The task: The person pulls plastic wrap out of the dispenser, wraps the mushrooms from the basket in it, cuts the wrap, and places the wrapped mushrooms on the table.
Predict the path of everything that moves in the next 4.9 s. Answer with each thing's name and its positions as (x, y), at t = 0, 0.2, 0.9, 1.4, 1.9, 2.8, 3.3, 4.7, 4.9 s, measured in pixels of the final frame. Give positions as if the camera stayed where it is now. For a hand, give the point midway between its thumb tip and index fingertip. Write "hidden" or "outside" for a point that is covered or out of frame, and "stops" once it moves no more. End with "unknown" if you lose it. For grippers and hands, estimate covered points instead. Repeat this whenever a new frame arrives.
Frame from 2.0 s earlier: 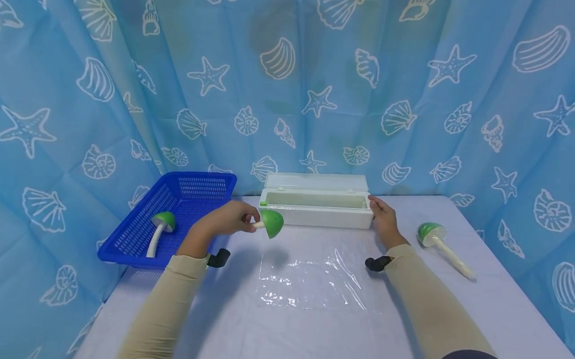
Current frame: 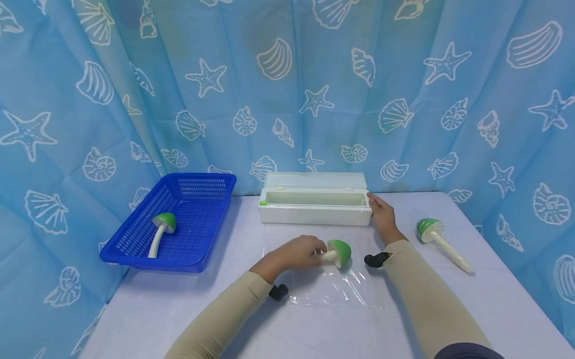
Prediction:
green-capped mushroom: (332, 255) (333, 256) (331, 256) (328, 252) (328, 252) (328, 252) (328, 252) (327, 244) (325, 243)
clear plastic wrap sheet: (321, 277) (321, 277) (321, 277) (321, 277) (319, 276) (320, 243) (313, 231) (317, 234) (316, 236)
left hand: (328, 254) (326, 255) (323, 253) (290, 277) (272, 292) (277, 243) (274, 222) (290, 249) (290, 250)

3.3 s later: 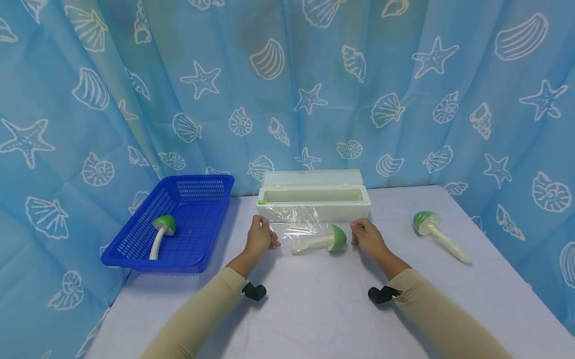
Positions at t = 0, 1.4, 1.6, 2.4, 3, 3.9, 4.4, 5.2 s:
green-capped mushroom: (325, 241) (324, 239) (322, 238) (320, 224) (321, 225) (323, 225) (323, 229) (316, 222)
left hand: (273, 220) (290, 246) (289, 247) (288, 230) (290, 226) (291, 227) (288, 227) (277, 200)
right hand: (354, 224) (349, 231) (346, 236) (348, 227) (350, 223) (347, 224) (346, 222) (306, 198)

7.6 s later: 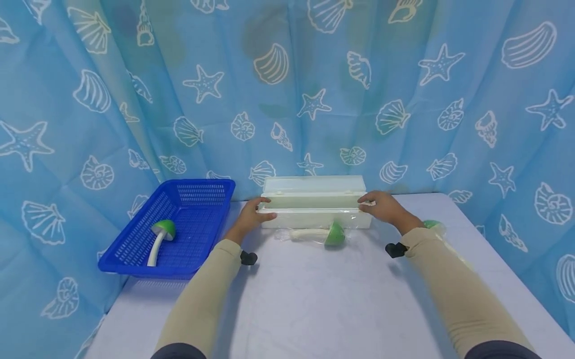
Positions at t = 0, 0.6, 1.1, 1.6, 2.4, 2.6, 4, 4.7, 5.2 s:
green-capped mushroom: (323, 234) (323, 234) (324, 242) (319, 229) (321, 232) (324, 233) (332, 242) (330, 245) (335, 242)
clear plastic wrap sheet: (316, 233) (316, 233) (317, 240) (312, 228) (318, 233) (321, 235) (336, 247) (333, 249) (342, 245)
left hand: (279, 207) (277, 216) (276, 218) (287, 235) (307, 228) (308, 232) (319, 247) (317, 250) (316, 252)
right hand: (360, 204) (350, 215) (334, 234) (335, 219) (333, 225) (333, 227) (340, 215) stops

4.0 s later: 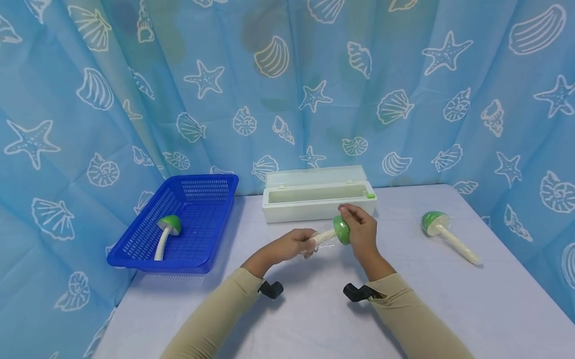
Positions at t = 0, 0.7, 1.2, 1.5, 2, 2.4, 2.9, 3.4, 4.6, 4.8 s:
green-capped mushroom: (330, 234) (329, 237) (329, 234) (327, 237) (325, 235) (327, 236) (332, 236) (334, 223) (396, 232) (406, 235)
clear plastic wrap sheet: (327, 238) (327, 240) (327, 236) (324, 239) (322, 236) (323, 237) (329, 239) (331, 227) (398, 235) (407, 238)
left hand: (322, 240) (320, 244) (319, 245) (321, 254) (329, 249) (328, 248) (326, 242) (328, 248) (283, 202) (282, 203)
right hand: (342, 209) (338, 212) (338, 210) (330, 217) (327, 215) (327, 216) (331, 211) (350, 203) (399, 234) (407, 238)

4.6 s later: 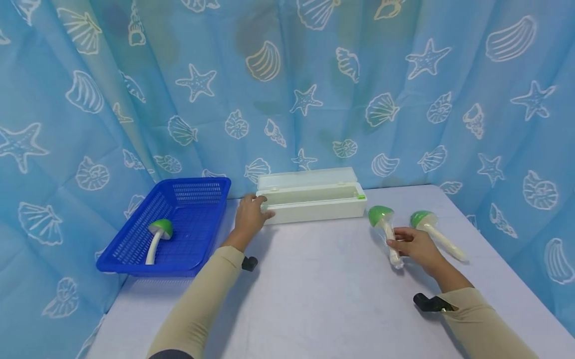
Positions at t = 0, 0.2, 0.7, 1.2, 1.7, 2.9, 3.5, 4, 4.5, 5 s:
green-capped mushroom: (385, 229) (396, 232) (408, 236) (396, 234) stops
clear plastic wrap sheet: (387, 233) (397, 236) (408, 240) (405, 244) stops
left hand: (276, 204) (274, 205) (269, 201) (270, 200) (269, 200) (267, 200) (267, 200) (265, 198) (272, 197) (280, 200)
right hand: (389, 233) (397, 237) (410, 239) (408, 221) (363, 199) (267, 200) (268, 209) (320, 218) (352, 199) (350, 194)

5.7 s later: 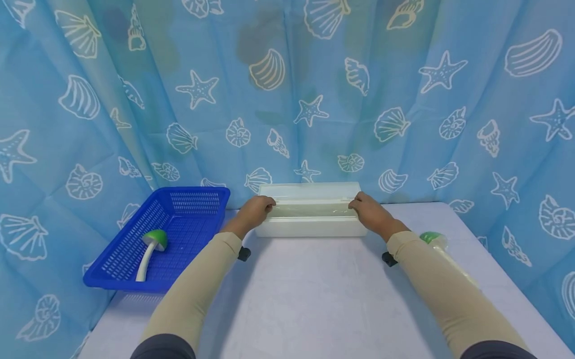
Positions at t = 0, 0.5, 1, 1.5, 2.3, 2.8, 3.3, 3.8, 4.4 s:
clear plastic wrap sheet: (312, 207) (311, 206) (312, 201) (313, 195) (313, 187) (313, 183) (312, 180) (312, 176) (312, 173)
left hand: (279, 205) (276, 205) (273, 198) (273, 190) (272, 175) (268, 167) (267, 159) (263, 150) (261, 143)
right hand: (353, 206) (353, 206) (357, 195) (358, 188) (361, 174) (363, 165) (365, 154) (367, 143) (369, 134)

